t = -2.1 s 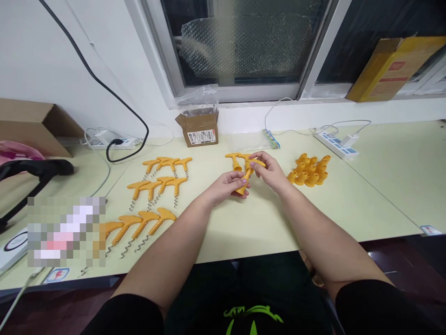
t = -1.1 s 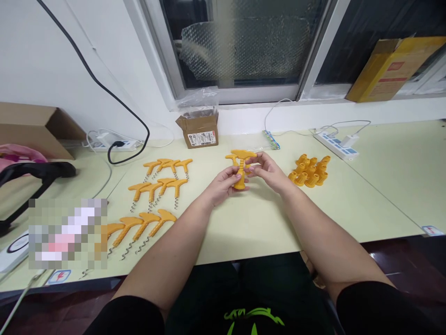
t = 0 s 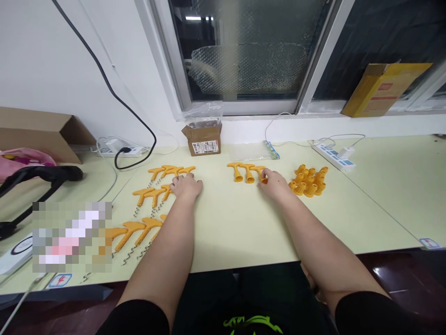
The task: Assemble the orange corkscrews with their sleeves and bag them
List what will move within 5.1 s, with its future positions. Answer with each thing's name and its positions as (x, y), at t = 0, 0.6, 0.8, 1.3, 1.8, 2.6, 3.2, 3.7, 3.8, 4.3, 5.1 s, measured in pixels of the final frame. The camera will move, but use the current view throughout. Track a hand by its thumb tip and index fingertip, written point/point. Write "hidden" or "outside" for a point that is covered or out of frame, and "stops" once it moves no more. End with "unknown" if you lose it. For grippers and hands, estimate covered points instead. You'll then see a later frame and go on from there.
orange T-handle corkscrew: (187, 171) (202, 176) (213, 178) (219, 171) (219, 172) (218, 172) (226, 179) (230, 187) (229, 184) (224, 182) (269, 168)
orange corkscrew sleeve: hidden hidden hidden (284, 180) (276, 179) (252, 180) (249, 179) (251, 190) (251, 188) (246, 184) (274, 175)
left hand: (199, 181)/(193, 177) (203, 184)/(203, 184) (212, 185)/(210, 181) (224, 177)/(220, 166) (223, 174)/(218, 168) (226, 175)/(215, 167) (238, 181)/(231, 179) (245, 193)/(234, 188) (244, 190)/(232, 186) (239, 186)/(227, 183) (235, 185)/(228, 177)
right hand: (260, 183)/(262, 179) (273, 175)/(276, 171) (288, 180)/(293, 176) (283, 186)/(283, 180) (276, 181)/(277, 176) (249, 184)/(249, 179) (244, 181)/(247, 179) (244, 178)/(246, 189) (245, 178)/(245, 185) (247, 177)/(247, 184) (271, 173)/(282, 174)

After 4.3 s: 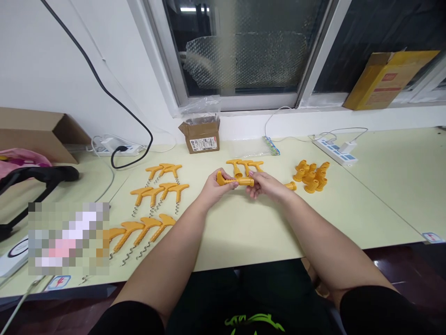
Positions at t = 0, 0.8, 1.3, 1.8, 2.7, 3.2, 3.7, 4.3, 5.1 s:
orange T-handle corkscrew: (223, 180) (269, 164) stops
orange corkscrew sleeve: (245, 181) (274, 172) stops
orange T-handle corkscrew: (178, 190) (178, 190) (178, 190) (180, 190) (218, 193) (245, 190) (241, 203) (237, 199) (221, 168)
orange corkscrew sleeve: (290, 186) (290, 186) (290, 186) (268, 192) (257, 193) (255, 184) (246, 194) (258, 179) (256, 172)
left hand: (238, 184)/(226, 181) (235, 182)/(227, 175) (233, 186)/(231, 181) (198, 188)/(197, 180) (214, 195)/(218, 188) (221, 181)/(219, 181) (247, 209)/(241, 196) (233, 205)/(234, 198) (214, 169)/(216, 168)
right hand: (246, 174)/(247, 182) (271, 169)/(282, 171) (278, 175)/(283, 170) (272, 200)/(270, 193) (258, 200)/(257, 194) (255, 189)/(256, 183) (246, 198)/(244, 195) (258, 183)/(257, 178) (255, 177)/(255, 171)

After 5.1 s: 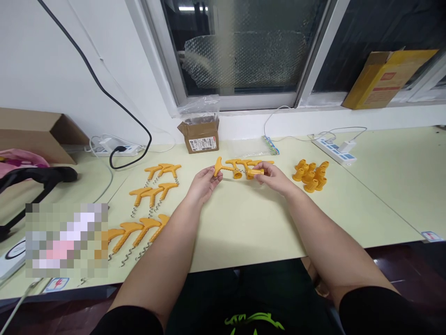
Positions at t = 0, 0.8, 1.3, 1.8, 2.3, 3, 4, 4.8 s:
orange T-handle corkscrew: (220, 167) (221, 168) (221, 169) (227, 176) (225, 178) (225, 182) (222, 180) (220, 178)
orange corkscrew sleeve: (256, 172) (256, 172) (255, 173) (250, 176) (249, 177) (246, 183) (247, 181) (244, 178)
left hand: (213, 169)/(216, 168) (215, 170)/(216, 167) (215, 170)/(216, 167) (227, 178)/(230, 173) (237, 182)/(229, 178) (243, 187)/(230, 183) (240, 187)/(231, 184) (238, 183)/(228, 181)
right hand: (254, 176)/(254, 171) (255, 177)/(254, 171) (254, 178)/(254, 173) (248, 183)/(248, 174) (246, 182)/(246, 179) (242, 173)/(248, 183) (240, 182)/(243, 183) (246, 181)/(246, 175)

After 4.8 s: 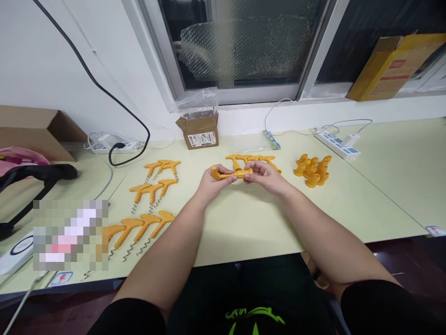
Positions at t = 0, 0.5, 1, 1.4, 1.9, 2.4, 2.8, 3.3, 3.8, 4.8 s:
orange T-handle corkscrew: (219, 174) (220, 175) (221, 176) (221, 176) (218, 170) (218, 169) (216, 164) (215, 161) (224, 161) (224, 161)
orange corkscrew sleeve: (244, 173) (245, 176) (246, 179) (244, 177) (240, 175) (238, 176) (237, 175) (221, 176) (223, 171) (224, 173)
left hand: (237, 179)/(227, 177) (239, 181)/(228, 177) (239, 183)/(230, 179) (237, 181)/(231, 176) (228, 168)/(222, 166) (228, 166)/(220, 168) (231, 168)/(219, 161) (222, 170)/(218, 168) (229, 175)/(226, 168) (198, 176)/(198, 174)
right hand: (245, 176)/(246, 171) (245, 169)/(245, 175) (244, 168)/(250, 183) (245, 169)/(247, 177) (240, 177)/(240, 176) (237, 181)/(239, 177) (237, 178)/(242, 175) (236, 191)/(236, 183) (249, 180)/(248, 177) (297, 168)/(296, 161)

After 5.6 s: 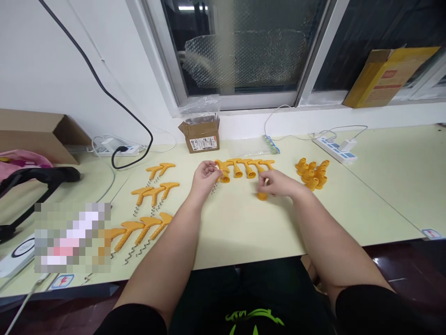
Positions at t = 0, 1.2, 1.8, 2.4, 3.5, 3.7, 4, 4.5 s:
orange T-handle corkscrew: (217, 169) (252, 173) (246, 183) (250, 179) (236, 184) (237, 185) (238, 184) (231, 181)
orange corkscrew sleeve: (263, 193) (248, 197) (248, 197) (248, 197) (255, 173) (254, 172) (257, 181) (250, 172)
right hand: (259, 191)/(263, 188) (249, 175)/(251, 171) (240, 186)/(251, 184) (244, 180)/(255, 179) (251, 176)/(252, 176) (248, 175)/(252, 178) (249, 172)/(250, 178) (258, 174)/(252, 166)

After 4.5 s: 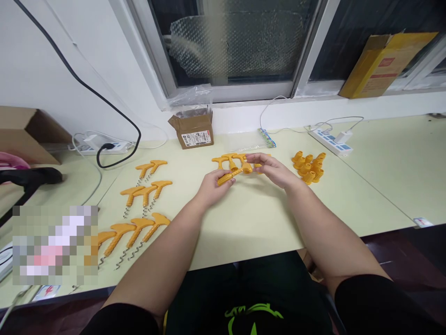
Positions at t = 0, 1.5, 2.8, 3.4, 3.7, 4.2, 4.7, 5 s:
orange T-handle corkscrew: (226, 178) (206, 167) (208, 163) (208, 163) (208, 163) hidden hidden hidden
orange corkscrew sleeve: (246, 168) (203, 174) (207, 175) (207, 175) (207, 175) (207, 175) hidden hidden
orange T-handle corkscrew: (160, 187) (160, 187) hidden (189, 180) (187, 172) (205, 161) (212, 164) (212, 165)
orange corkscrew sleeve: hidden hidden hidden (296, 161) (299, 149) (258, 162) (253, 162) (253, 162)
left hand: (235, 179)/(233, 176) (206, 177)/(203, 171) (185, 184)/(184, 173) (191, 188)/(194, 177) (186, 177)/(187, 168) (208, 160)/(206, 162) (216, 165)/(215, 172) (216, 165)/(215, 173)
right hand: (254, 170)/(248, 161) (253, 168)/(254, 167) (296, 164)/(295, 158) (297, 166)/(294, 159) (299, 149)/(299, 145) (252, 162)/(256, 159) (251, 167)/(251, 160) (252, 168)/(252, 161)

